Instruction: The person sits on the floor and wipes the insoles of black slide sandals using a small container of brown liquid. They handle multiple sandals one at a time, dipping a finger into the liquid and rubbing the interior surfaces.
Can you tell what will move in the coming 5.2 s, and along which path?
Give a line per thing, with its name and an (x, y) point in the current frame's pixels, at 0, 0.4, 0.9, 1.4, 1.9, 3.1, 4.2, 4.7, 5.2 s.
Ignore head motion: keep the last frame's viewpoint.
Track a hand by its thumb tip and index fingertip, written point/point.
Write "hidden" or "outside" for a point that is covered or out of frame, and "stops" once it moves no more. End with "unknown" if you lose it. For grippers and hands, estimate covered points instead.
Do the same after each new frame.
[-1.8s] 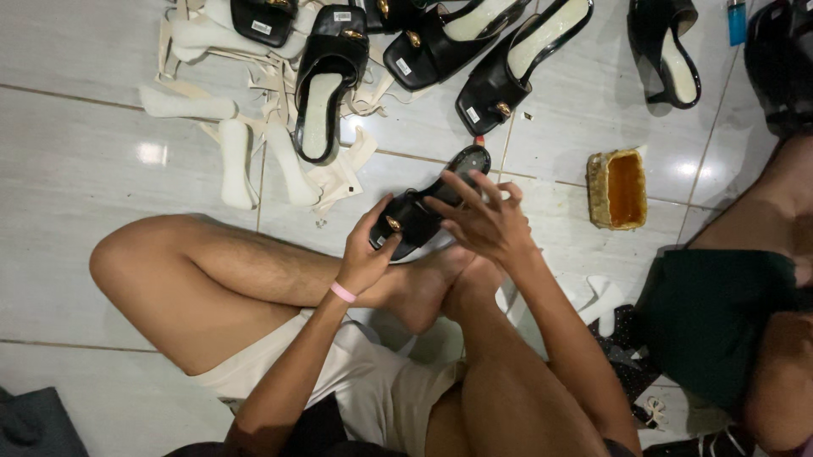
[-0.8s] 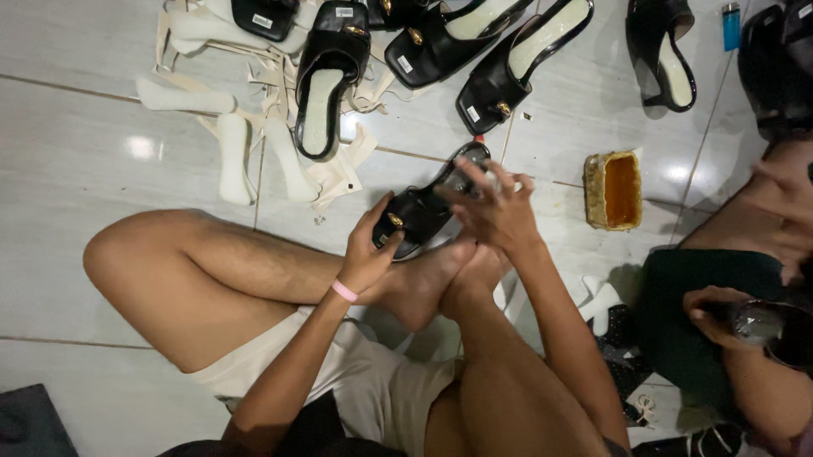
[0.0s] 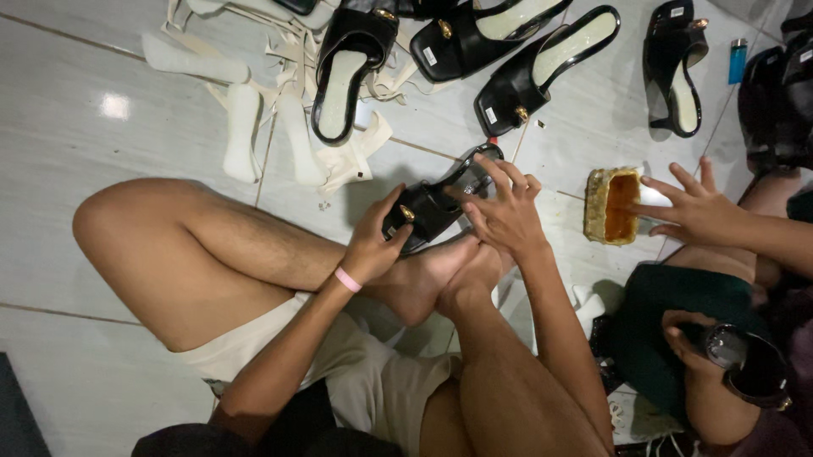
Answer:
black slide sandal with gold buckle: (438, 203) (441, 201) (438, 203) (433, 208) (479, 210) (336, 197) (339, 192) (354, 194) (366, 194)
left hand: (409, 229)/(399, 183) (408, 228)/(400, 183) (406, 228)/(399, 181) (399, 226)/(399, 181) (450, 162)/(476, 150) (213, 128)/(274, 71) (221, 134)/(277, 62) (242, 125)/(301, 60) (270, 114)/(327, 67)
right hand: (467, 201)/(453, 191) (478, 185)/(466, 170) (457, 205)/(444, 190) (462, 217)/(447, 200) (575, 286)/(544, 236) (391, 202)/(357, 172) (397, 200)/(372, 178) (412, 225)/(385, 201) (425, 238)/(403, 213)

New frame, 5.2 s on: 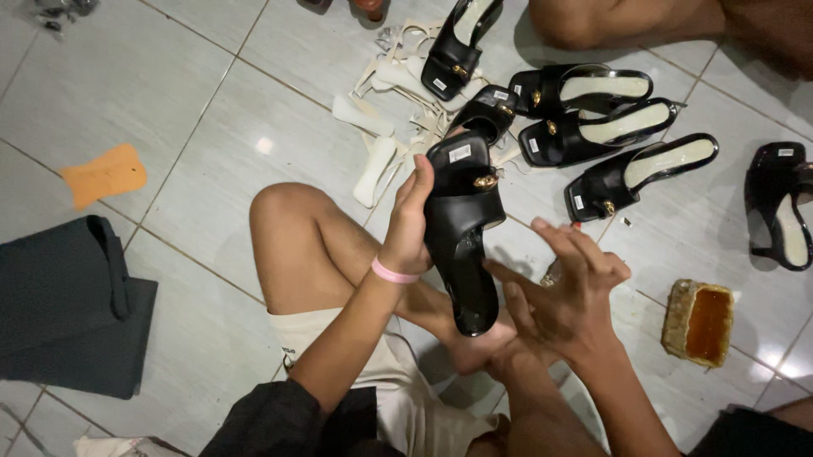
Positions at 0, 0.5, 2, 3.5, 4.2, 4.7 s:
black slide sandal with gold buckle: (464, 228) (468, 233) (547, 302) (560, 303) stops
left hand: (417, 154)/(462, 134) (422, 151)/(483, 160) (523, 229)/(573, 254) (539, 234)/(593, 253) stops
right hand: (502, 279)/(489, 252) (645, 327)/(654, 288) outside (570, 342)/(562, 320) (572, 347)/(576, 321) (564, 341)/(568, 327)

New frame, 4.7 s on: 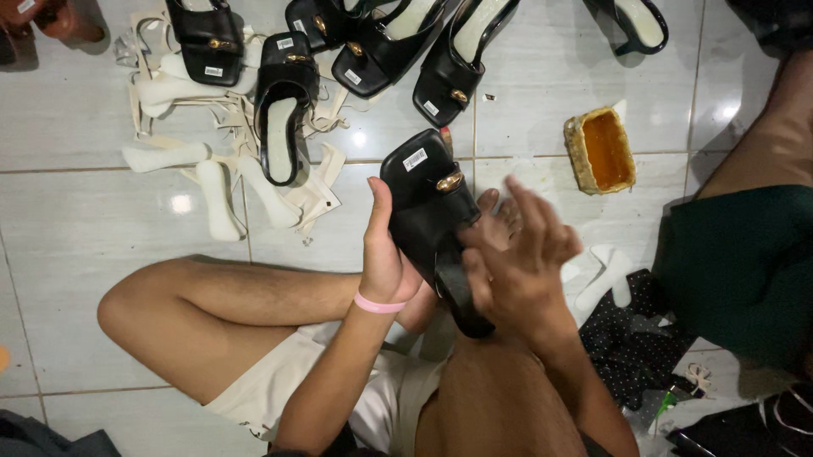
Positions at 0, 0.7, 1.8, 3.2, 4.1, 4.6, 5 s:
black slide sandal with gold buckle: (434, 228) (433, 228) (456, 223) (444, 199) (441, 182) (416, 161) (410, 152)
left hand: (370, 178)/(438, 159) (369, 178)/(438, 159) (399, 200)/(483, 194) (381, 175)/(443, 179) (382, 166)/(456, 170) (359, 151)/(426, 155) (350, 146)/(418, 148)
right hand: (466, 257)/(463, 241) (462, 261)/(452, 241) (625, 233)/(612, 197) (652, 202)/(639, 186) (468, 224)/(444, 205) (448, 269)/(430, 244) (434, 263)/(420, 235)

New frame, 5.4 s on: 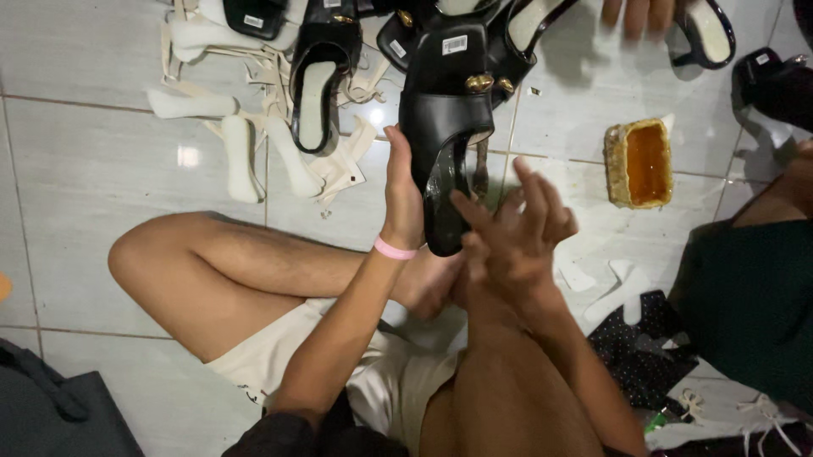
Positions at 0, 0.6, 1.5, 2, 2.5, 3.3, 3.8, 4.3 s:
black slide sandal with gold buckle: (446, 133) (452, 141) (437, 141) (433, 144) (458, 170) (461, 174) (465, 168) (464, 157)
left hand: (387, 130)/(447, 123) (392, 139)/(440, 124) (378, 137)/(434, 126) (373, 139)/(437, 149) (401, 150)/(463, 163) (407, 152)/(468, 176) (408, 148)/(475, 183) (403, 135)/(476, 163)
right hand: (467, 229)/(463, 195) (473, 197)/(462, 173) (457, 238)/(451, 210) (507, 257)/(491, 224) (642, 199)/(642, 183) (671, 214)/(667, 197) (733, 253)/(747, 232) (481, 274)/(467, 239)

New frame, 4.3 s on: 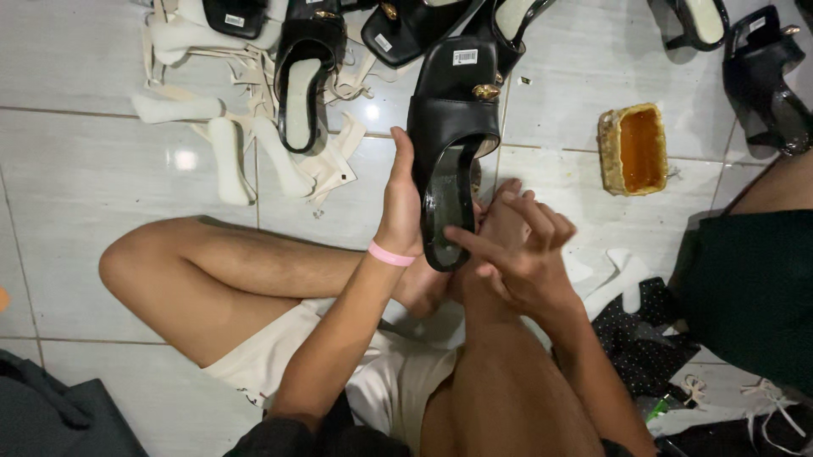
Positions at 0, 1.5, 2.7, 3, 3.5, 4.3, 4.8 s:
black slide sandal with gold buckle: (453, 150) (460, 172) (382, 133) stops
left hand: (391, 130)/(467, 155) (405, 146)/(468, 162) (374, 186)/(357, 161) (354, 231)/(355, 214) (521, 232)/(536, 210) (516, 235)/(527, 229) (532, 234)/(543, 231)
right hand: (477, 268)/(462, 233) (466, 240)/(449, 218) (496, 228)/(494, 205) (523, 220)/(531, 185) (759, 59)/(807, 58) outside outside

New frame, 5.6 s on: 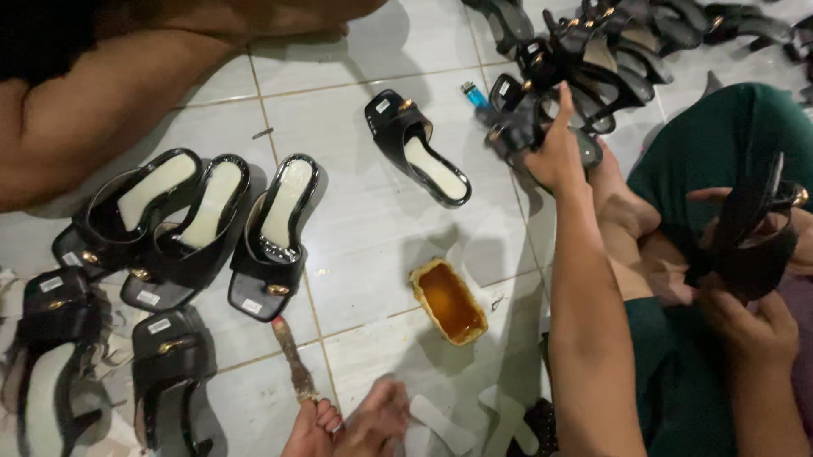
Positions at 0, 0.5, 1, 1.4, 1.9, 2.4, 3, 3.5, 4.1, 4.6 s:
black slide sandal with gold buckle: (523, 127) (507, 239) (346, 367) (302, 379) (323, 396) (324, 389) (317, 401) (310, 403) (325, 405) (332, 402)
black slide sandal with gold buckle: (511, 142) (511, 347) outside (255, 434) outside stops
left hand: (388, 382)/(399, 376) (415, 424)/(390, 379) (298, 415)/(295, 367) (257, 418)/(257, 373) (298, 423)/(288, 388) (291, 411)/(307, 392) (257, 434)/(312, 416) outside/(284, 410) outside/(283, 406) outside/(293, 402)
right hand: (577, 160)/(652, 88) (503, 269)/(577, 178) (367, 399)/(417, 337) (326, 329)/(379, 275) (313, 423)/(363, 352) (319, 403)/(361, 343) (448, 364)/(447, 337) (454, 318)/(450, 294) (512, 335)/(499, 311) outside/(433, 446)

